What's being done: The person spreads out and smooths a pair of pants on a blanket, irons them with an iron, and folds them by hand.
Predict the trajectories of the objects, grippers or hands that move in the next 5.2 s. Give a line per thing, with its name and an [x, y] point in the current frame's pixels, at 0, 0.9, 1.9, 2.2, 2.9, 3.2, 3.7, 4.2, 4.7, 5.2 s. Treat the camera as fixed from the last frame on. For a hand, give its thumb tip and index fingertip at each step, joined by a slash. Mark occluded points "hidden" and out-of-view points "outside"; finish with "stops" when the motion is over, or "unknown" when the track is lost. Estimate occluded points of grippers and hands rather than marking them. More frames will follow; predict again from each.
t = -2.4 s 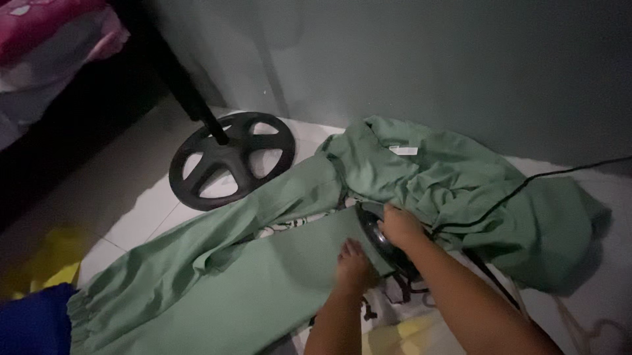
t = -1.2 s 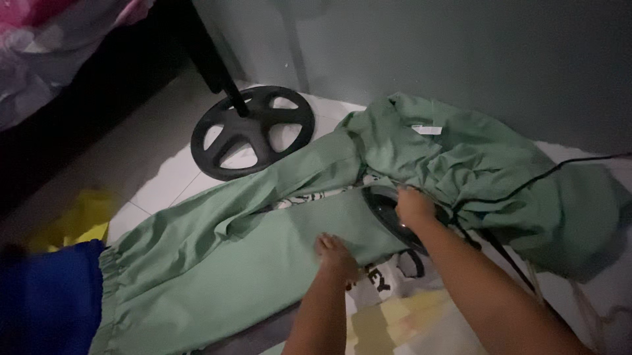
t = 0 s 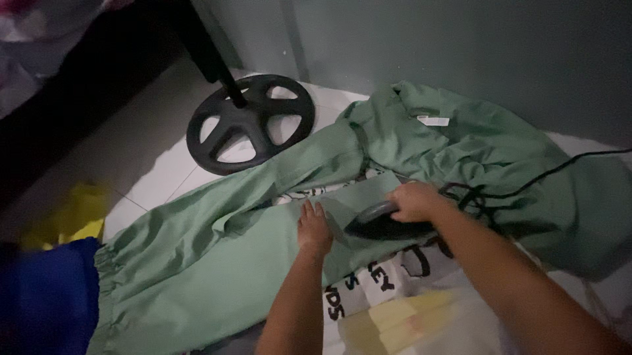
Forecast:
black corded iron: [393, 221] [389, 208] [333, 218] [341, 216] [382, 198] [341, 213] [328, 245] [337, 253] [312, 269] [265, 291]
left hand: [325, 227]/[315, 203] [329, 209]/[325, 191] [303, 209]/[300, 195] [305, 218]/[296, 200] [293, 225]/[287, 212] [299, 233]/[295, 209] [291, 250]/[295, 239] [295, 260]/[300, 251] [282, 272]/[282, 254] [239, 297]/[216, 265]
right hand: [397, 217]/[395, 203] [395, 204]/[394, 192] [334, 216]/[331, 208] [343, 214]/[337, 200] [389, 195]/[388, 183] [341, 209]/[337, 196] [330, 238]/[324, 225] [341, 247]/[332, 232] [311, 263]/[306, 252] [263, 286]/[259, 273]

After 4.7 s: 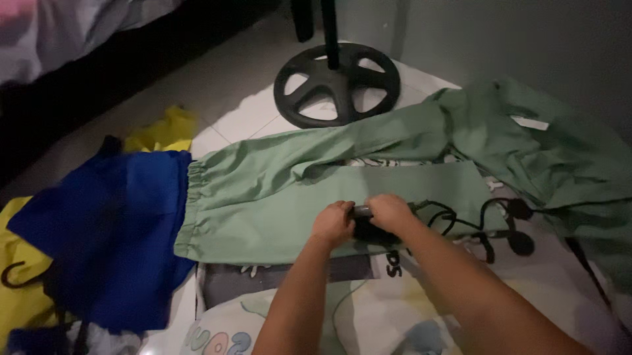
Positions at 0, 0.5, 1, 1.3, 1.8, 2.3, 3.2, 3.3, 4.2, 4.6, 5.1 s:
black corded iron: [375, 225] [327, 233] [285, 233] [271, 234] [279, 230] [350, 220] [331, 206] [320, 202] [375, 197] [405, 191] [431, 186]
left hand: [350, 219]/[352, 205] [309, 229]/[294, 199] [252, 221]/[242, 201] [238, 222]/[228, 209] [236, 238]/[223, 222] [304, 238]/[289, 221] [260, 223]/[240, 205] [260, 219]/[239, 202] [266, 227]/[245, 214] [270, 226]/[248, 212] [321, 213]/[308, 193]
right hand: [375, 220]/[372, 209] [328, 228]/[325, 217] [286, 230]/[285, 219] [270, 229]/[270, 220] [283, 224]/[280, 215] [356, 215]/[355, 205] [337, 199]/[333, 190] [327, 196]/[324, 187] [383, 193]/[383, 182] [415, 188]/[418, 176] [442, 182]/[437, 165]

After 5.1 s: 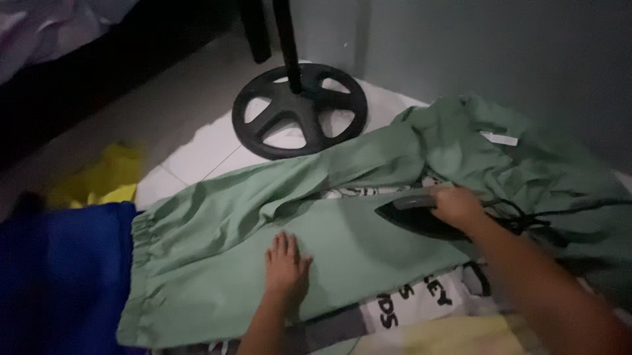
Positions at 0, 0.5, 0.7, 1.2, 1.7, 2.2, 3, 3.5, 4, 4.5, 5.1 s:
black corded iron: [425, 215] [423, 203] [421, 213] [422, 244] [338, 270] [396, 241] [480, 235] [529, 262] [513, 265] [525, 259] [536, 248]
left hand: [308, 257]/[291, 234] [341, 225]/[326, 203] [336, 236]/[322, 215] [318, 278]/[305, 251] [295, 261]/[283, 242] [368, 244]/[370, 225] [450, 229]/[457, 207] [520, 266]/[536, 215] [505, 243]/[510, 209] [504, 245]/[518, 217] [396, 253]/[392, 225]
right hand: [436, 211]/[428, 192] [435, 196]/[433, 186] [435, 208]/[431, 194] [435, 245]/[432, 231] [345, 265]/[336, 252] [401, 238]/[396, 225] [490, 233]/[491, 220] [544, 247]/[561, 246] [530, 253]/[534, 264] [543, 242]/[554, 240] [447, 247]/[447, 226]

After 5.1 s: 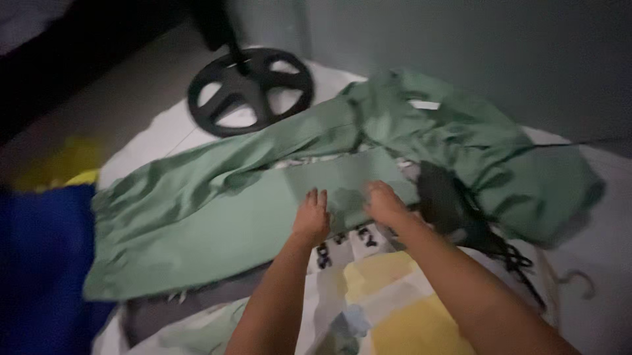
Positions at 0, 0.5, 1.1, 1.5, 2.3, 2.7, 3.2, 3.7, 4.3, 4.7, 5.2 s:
light green pants with elastic waistband: [247, 197] [248, 199] [250, 193] [248, 189] [252, 200] [251, 201] [252, 201] [252, 198] [252, 185] stops
left hand: [327, 215]/[323, 191] [261, 258]/[247, 227] [231, 244]/[233, 235] [202, 225]/[198, 220] [162, 245]/[143, 237] [135, 269]/[106, 264] [135, 266]/[102, 271] [109, 237]/[75, 246] [120, 211]/[107, 199] [132, 226]/[79, 214] [123, 254]/[106, 260]
right hand: [369, 205]/[370, 188] [321, 241]/[316, 209] [331, 219]/[329, 206] [343, 179]/[348, 179] [372, 187]/[378, 174] [384, 185]/[391, 178] [387, 183]/[394, 179] [390, 156]/[399, 152] [369, 143]/[376, 120] [375, 158]/[388, 129] [393, 157]/[402, 155]

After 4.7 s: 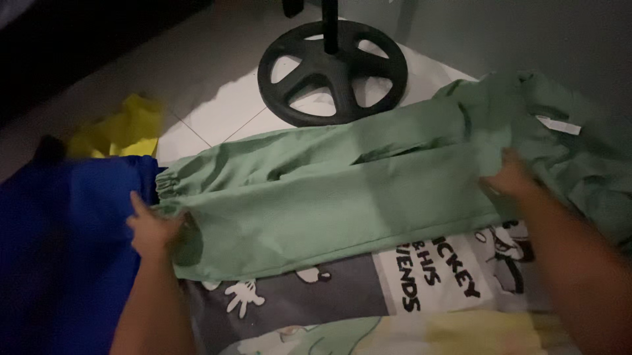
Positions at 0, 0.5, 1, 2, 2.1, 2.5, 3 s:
left hand: [187, 217]/[133, 194] [173, 245]/[153, 247] [161, 239]/[133, 249] [171, 225]/[138, 224] [179, 221]/[141, 218] [358, 243]/[358, 222] [352, 254]/[328, 227]
right hand: [478, 181]/[502, 147] [503, 184]/[513, 183] [510, 193]/[514, 189] [501, 175]/[510, 173] [500, 176]/[511, 171] [390, 224]/[387, 217] [409, 242]/[424, 209]

